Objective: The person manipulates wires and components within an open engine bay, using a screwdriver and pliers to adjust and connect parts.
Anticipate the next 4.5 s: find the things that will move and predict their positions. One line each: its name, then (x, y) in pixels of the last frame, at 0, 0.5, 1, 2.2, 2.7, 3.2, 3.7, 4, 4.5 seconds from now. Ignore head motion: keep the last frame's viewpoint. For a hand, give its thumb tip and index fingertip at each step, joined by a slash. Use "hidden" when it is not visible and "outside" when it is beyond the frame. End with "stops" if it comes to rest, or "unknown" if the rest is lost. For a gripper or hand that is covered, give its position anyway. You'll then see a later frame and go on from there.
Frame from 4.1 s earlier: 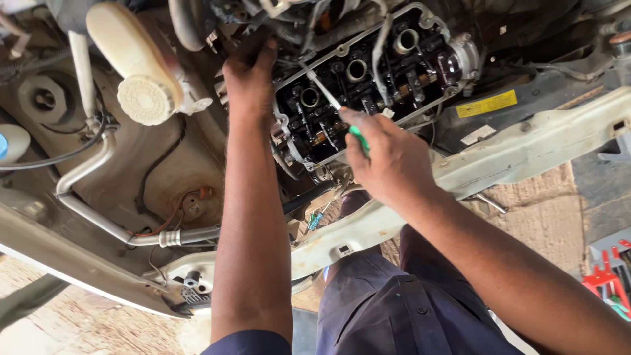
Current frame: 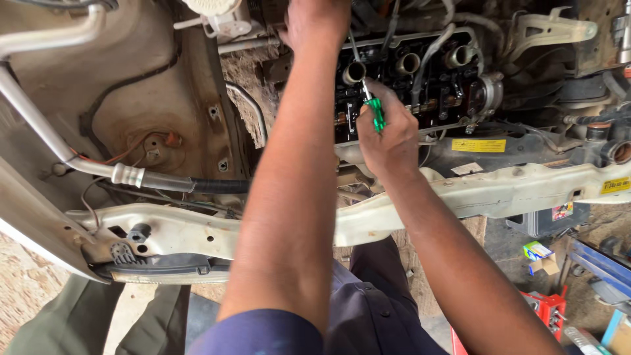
short screwdriver with green handle and steel shaft: (367, 91) (368, 78) (363, 72) (365, 73) (365, 74) (366, 69) (373, 69) (368, 82) (367, 80)
left hand: outside outside outside outside outside outside outside outside (329, 39)/(323, 21)
right hand: (370, 106)/(372, 79) (365, 106)/(373, 79) (356, 109)/(368, 79) (356, 111)/(366, 81) (356, 112)/(366, 76) (352, 110)/(364, 80) (362, 100)/(371, 79) (362, 109)/(370, 91) (372, 122)/(374, 88)

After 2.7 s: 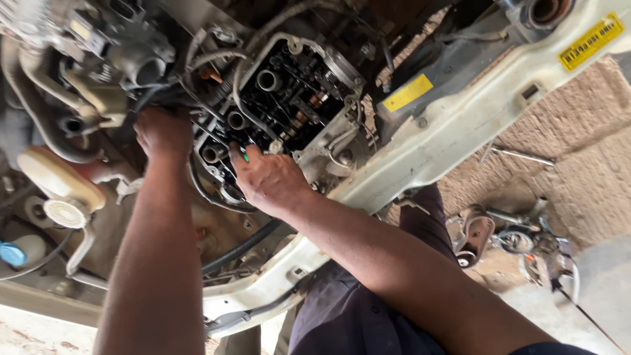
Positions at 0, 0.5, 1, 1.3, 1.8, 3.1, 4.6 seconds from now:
short screwdriver with green handle and steel shaft: (229, 145) (229, 140) (230, 138) (230, 153) (197, 177) (189, 165) (191, 153)
left hand: (184, 107)/(167, 111) (185, 100)/(170, 104) (180, 89)/(167, 91) (183, 109)/(175, 112) (183, 150)/(176, 139) (193, 95)/(181, 86) (198, 71)/(198, 66)
right hand: (243, 176)/(234, 143) (240, 175)/(237, 144) (238, 167)/(239, 142) (238, 176)/(243, 152) (222, 201)/(207, 177) (201, 182)/(195, 160) (207, 184)/(203, 154)

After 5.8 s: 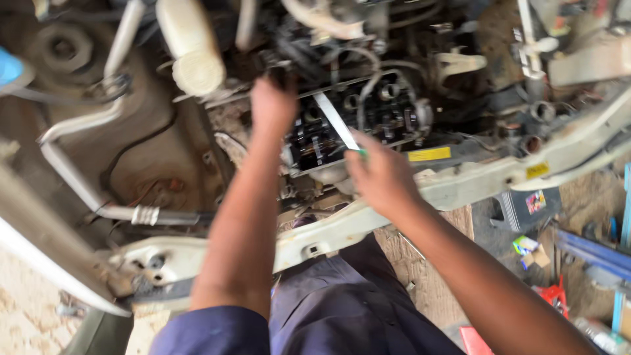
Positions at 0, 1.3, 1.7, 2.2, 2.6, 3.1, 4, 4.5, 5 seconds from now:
left hand: (290, 78)/(277, 78) (306, 210)/(291, 200) (303, 213)/(284, 199) (285, 79)/(286, 66) (303, 65)/(298, 56) (304, 65)/(295, 56) (306, 59)/(301, 50) (317, 68)/(319, 68) (307, 77)/(288, 65)
right hand: (352, 155)/(354, 136) outside (288, 95)/(285, 84) (310, 75)/(303, 54) (310, 69)/(312, 54) (303, 62)/(300, 47) (309, 58)/(305, 50) (306, 57)/(304, 46) (327, 124)/(312, 100)

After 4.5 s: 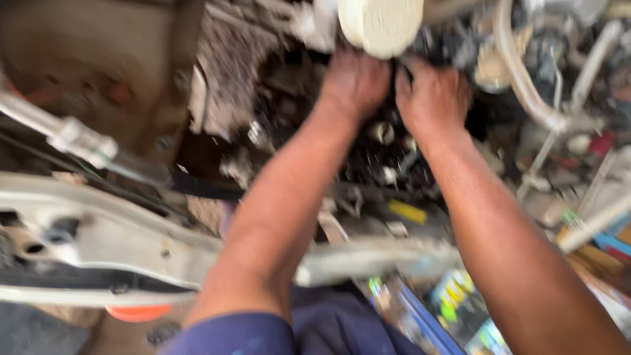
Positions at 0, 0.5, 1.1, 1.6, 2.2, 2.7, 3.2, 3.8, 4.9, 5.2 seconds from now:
long screwdriver with yellow shaft and green handle: (606, 282) (606, 282) (600, 255) (558, 244) (513, 303) (405, 292) (358, 204) (380, 183) (349, 149) (356, 158)
left hand: (380, 86)/(375, 85) (374, 92)/(360, 64) (357, 74)/(354, 62) (320, 61)/(303, 47) (294, 33)/(288, 24) (358, 61)/(358, 48) (378, 64)/(383, 55) (370, 59)/(378, 53) (371, 61)/(372, 51) (372, 60)/(377, 53)
right hand: (400, 76)/(403, 63) (408, 173)/(406, 137) (575, 269)/(581, 268) (544, 262)/(558, 259) (498, 338)/(512, 335) outside/(418, 336) (331, 263)/(344, 251) (333, 235)/(365, 207) (298, 199)/(337, 183) (295, 215)/(348, 191)

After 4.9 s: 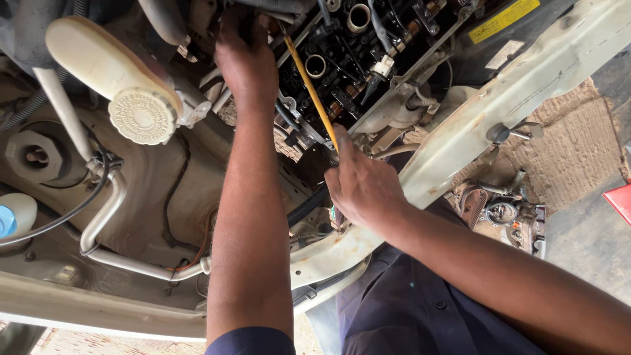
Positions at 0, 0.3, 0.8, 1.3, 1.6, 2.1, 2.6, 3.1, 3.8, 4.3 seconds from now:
long screwdriver with yellow shaft and green handle: (317, 104) (315, 114) (315, 104) (319, 96) (322, 101) (325, 104) (321, 119) (325, 119) (332, 120) (364, 138)
left hand: (259, 17)/(250, 13) (256, 19)/(251, 10) (254, 18)/(254, 13) (253, 19)/(248, 14) (257, 17)/(250, 14) (264, 19)/(256, 10) (267, 19)/(254, 6) (273, 18)/(260, 4) (275, 26)/(251, 3) (277, 19)/(262, 17)
right hand: (335, 169)/(346, 128) (330, 192)/(342, 139) (339, 184)/(338, 124) (350, 174)/(344, 112) (351, 173)/(345, 119) (352, 173)/(344, 117) (350, 167)/(327, 121) (340, 162)/(333, 119) (352, 158)/(337, 118) (386, 185)/(382, 139)

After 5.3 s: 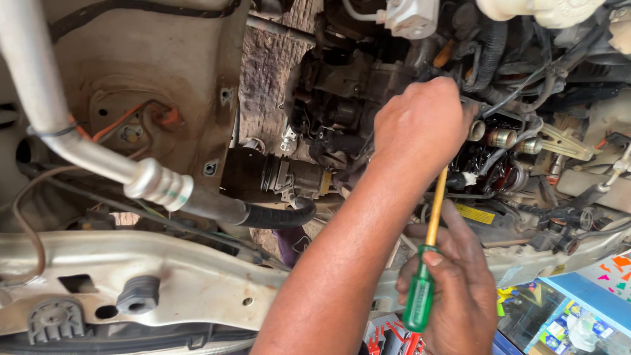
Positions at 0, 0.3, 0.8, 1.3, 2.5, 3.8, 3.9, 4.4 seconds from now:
long screwdriver with yellow shaft and green handle: (436, 212) (422, 225) (450, 216) (457, 222) (500, 230) (493, 192) (501, 195) (493, 187)
left hand: (469, 109)/(444, 110) (444, 113)/(440, 101) (473, 131)/(451, 110) (468, 77)/(452, 60) (459, 60)/(462, 32) (455, 47)/(457, 30) (454, 46)/(455, 27) (454, 44)/(462, 29)
right hand: (433, 258)/(445, 208) (413, 258)/(432, 215) (454, 199)/(465, 171) (458, 309)/(460, 262) (502, 294)/(510, 248) (490, 256)/(500, 215) (496, 254)/(509, 215) (482, 246)/(503, 214)

